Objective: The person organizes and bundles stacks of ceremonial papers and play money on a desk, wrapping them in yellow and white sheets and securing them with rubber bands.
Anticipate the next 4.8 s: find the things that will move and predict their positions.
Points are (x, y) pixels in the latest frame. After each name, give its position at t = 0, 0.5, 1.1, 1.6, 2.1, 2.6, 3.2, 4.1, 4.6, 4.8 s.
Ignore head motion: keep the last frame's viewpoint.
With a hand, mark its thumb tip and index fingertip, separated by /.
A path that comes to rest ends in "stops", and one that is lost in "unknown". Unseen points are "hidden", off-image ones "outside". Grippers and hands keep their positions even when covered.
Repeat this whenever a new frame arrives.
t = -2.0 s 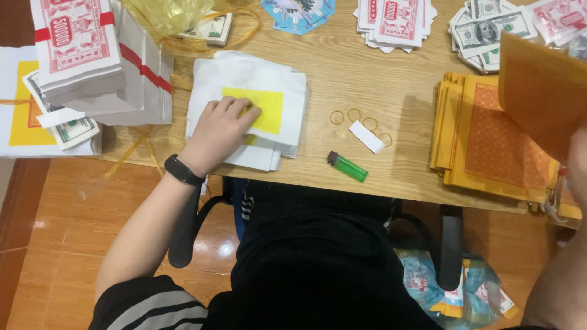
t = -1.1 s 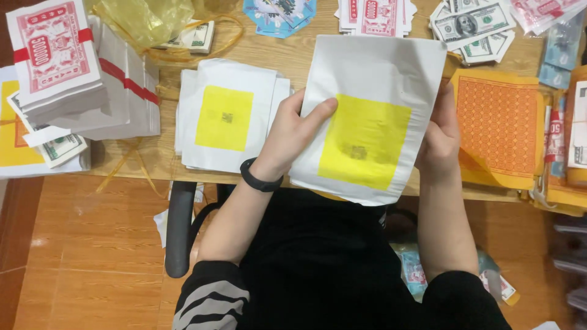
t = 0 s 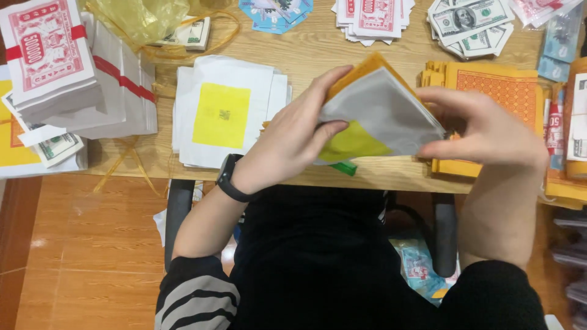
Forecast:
orange patterned ceremonial paper: (371, 78) (401, 45) (394, 139) (384, 171) (351, 155) (345, 145) (317, 98) (216, 94) (219, 98) (213, 96)
white paper with yellow square: (376, 121) (394, 95) (381, 178) (387, 215) (377, 171) (369, 155) (351, 109) hidden hidden hidden
play hundred-dollar bill: (471, 17) (471, 17) (471, 17) (471, 17) (471, 17) (465, 19) (466, 14) (211, 89) (212, 95) (208, 94)
left hand: (344, 125)/(346, 70) (318, 108)/(321, 90) (303, 159)/(320, 150) (373, 172)/(385, 167) (347, 158)/(354, 140) (342, 145)/(348, 130) (317, 101)/(308, 85) (219, 105)/(205, 90) (214, 109)/(204, 93) (212, 106)/(203, 90)
right hand: (420, 156)/(399, 99) (445, 82)/(452, 45) (452, 107)/(437, 115) (412, 100)/(388, 109) (476, 10)/(466, 3) (466, 19)/(465, 10) outside outside unknown

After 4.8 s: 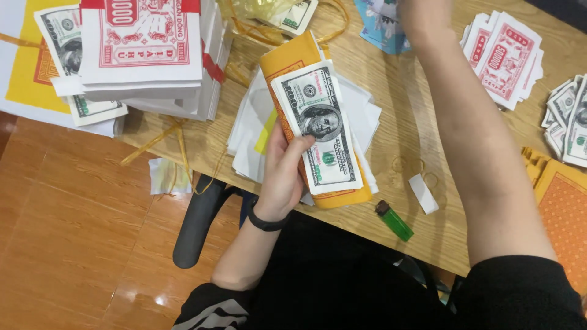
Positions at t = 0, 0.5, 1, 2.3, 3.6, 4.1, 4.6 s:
orange patterned ceremonial paper: (314, 121) (347, 139) (348, 150) (442, 188) (456, 191) (463, 196) (365, 158)
play hundred-dollar bill: (319, 128) (351, 172) (353, 173) (479, 215) (508, 236) (480, 243) (389, 194)
blue play banknote: (383, 16) (359, 110) (351, 122) hidden hidden hidden hidden
red 500000 play banknote: (504, 57) (504, 57) (494, 52) (446, 184) (420, 180) (417, 194) (354, 159)
left hand: (310, 135)/(301, 107) (345, 163)/(345, 149) (339, 170)/(344, 147) (426, 188)/(442, 161) (451, 212)/(436, 177) (445, 221)/(448, 178) (359, 176)/(360, 136)
right hand: (391, 7)/(399, 9) (390, 163)/(380, 153) (499, 49)/(505, 53) (468, 240)/(438, 214) (457, 252)/(493, 170) (451, 211)/(465, 201) (469, 187)/(467, 178)

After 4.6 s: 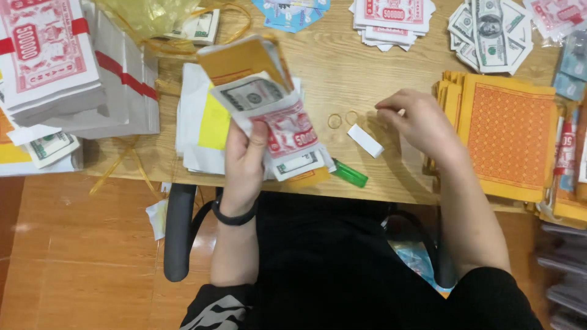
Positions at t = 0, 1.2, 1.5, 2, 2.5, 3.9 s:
orange patterned ceremonial paper: (261, 110) (344, 164) (341, 176) (346, 143) (364, 117) (401, 92)
play hundred-dollar bill: (271, 124) (342, 173) (335, 182) (344, 160) hidden (394, 103)
red 500000 play banknote: (286, 128) (347, 182) (341, 191) (349, 166) hidden (390, 117)
rubber band: (372, 117) (376, 161) (374, 180) (415, 154) (400, 141) (389, 114)
left hand: (257, 124)/(253, 94) (330, 158)/(341, 142) (327, 166)/(342, 151) (332, 153)/(334, 122) (385, 161)/(367, 149) (357, 122)/(347, 85)
right hand: (379, 114)/(376, 108) (367, 166)/(363, 146) (372, 177)/(371, 194) (386, 175)/(408, 105) (374, 138)/(416, 87) (414, 112)/(403, 103)

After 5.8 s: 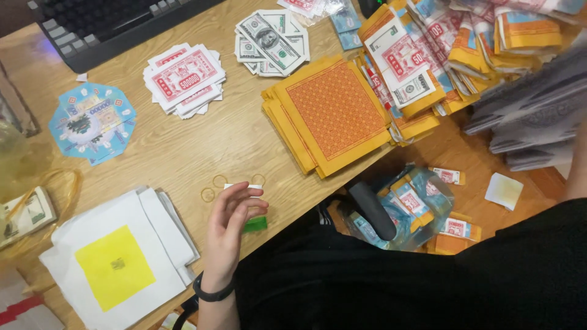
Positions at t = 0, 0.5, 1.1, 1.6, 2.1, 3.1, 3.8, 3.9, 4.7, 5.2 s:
orange patterned ceremonial paper: (337, 114) (337, 114) (337, 114) (336, 111) (342, 106) (339, 116) (305, 113) (293, 117) (218, 184) (210, 184)
white paper with yellow square: (116, 265) (116, 265) (116, 265) (116, 265) (121, 267) (122, 262) (120, 264) (125, 244) (226, 183) (221, 181)
left hand: (243, 205)/(247, 186) (244, 206)/(250, 192) (255, 211)/(263, 200) (90, 287)/(103, 272) (101, 285)/(60, 290) (101, 281)/(72, 280) (86, 292)/(72, 287) (91, 294)/(74, 285) (158, 205)/(167, 203) (158, 212)/(123, 199)

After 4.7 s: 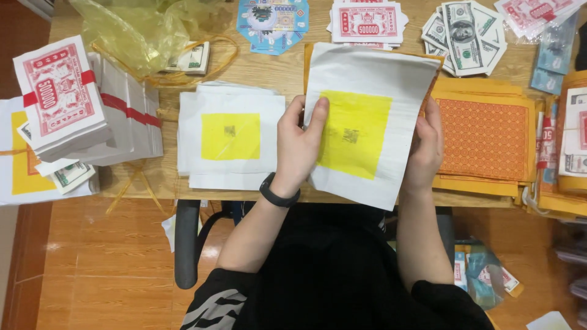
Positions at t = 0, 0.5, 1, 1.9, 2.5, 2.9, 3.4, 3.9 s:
orange patterned ceremonial paper: (374, 119) (371, 114) (381, 108) (382, 150) (297, 143) (288, 142) (279, 136) (299, 132)
white paper with yellow square: (362, 126) (362, 122) (350, 152) hidden hidden hidden hidden hidden
play hundred-dollar bill: (464, 35) (464, 35) (464, 35) (464, 35) (464, 35) (464, 35) (454, 41) (441, 26)
left hand: (321, 102)/(323, 107) (324, 106)/(300, 79) (341, 134)/(330, 128) (306, 165)/(327, 154) (292, 147)/(300, 144) (284, 147)/(291, 141) (277, 140)/(284, 135) (296, 127)/(301, 122)
right hand: (422, 117)/(420, 89) (406, 118)/(419, 91) (399, 152)/(398, 129) (434, 123)/(422, 119) (346, 88)/(331, 77) (338, 52)/(331, 52) (440, 45)/(456, 20) (446, 10)/(457, 29)

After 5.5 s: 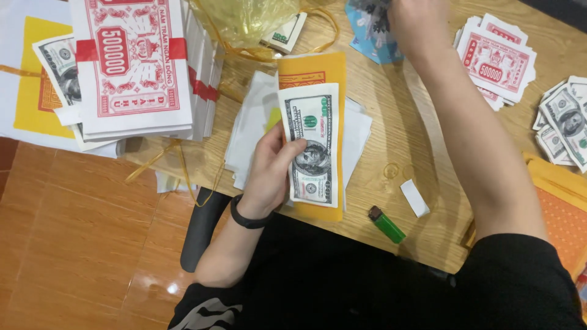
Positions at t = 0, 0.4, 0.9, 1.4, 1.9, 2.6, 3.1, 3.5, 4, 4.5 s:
orange patterned ceremonial paper: (313, 133) (330, 130) (336, 143) (354, 140) (415, 156) (412, 175) (450, 185) (377, 136) (409, 200) (428, 215)
play hundred-dollar bill: (311, 147) (323, 148) (332, 167) (357, 156) (422, 169) (412, 189) (443, 208) (384, 164) (402, 218) (421, 232)
blue play banknote: hidden (376, 133) (377, 136) (399, 119) (430, 132) (486, 157) (483, 175) (481, 190) (477, 208) hidden
red 500000 play banknote: (496, 63) (496, 63) (496, 63) (489, 63) (426, 159) (407, 176) (434, 195) (378, 150) (393, 206) (415, 217)
rubber band: (407, 171) (407, 171) (407, 171) (407, 171) hidden hidden hidden (411, 166) (413, 162) (447, 200)
left hand: (304, 137)/(305, 123) (319, 138)/(320, 118) (330, 158)/(332, 133) (345, 150)/(347, 126) (401, 164)/(411, 137) (403, 164)/(406, 146) (445, 201)/(438, 161) (370, 149)/(368, 122) (408, 197)/(406, 186) (437, 214)/(433, 208)

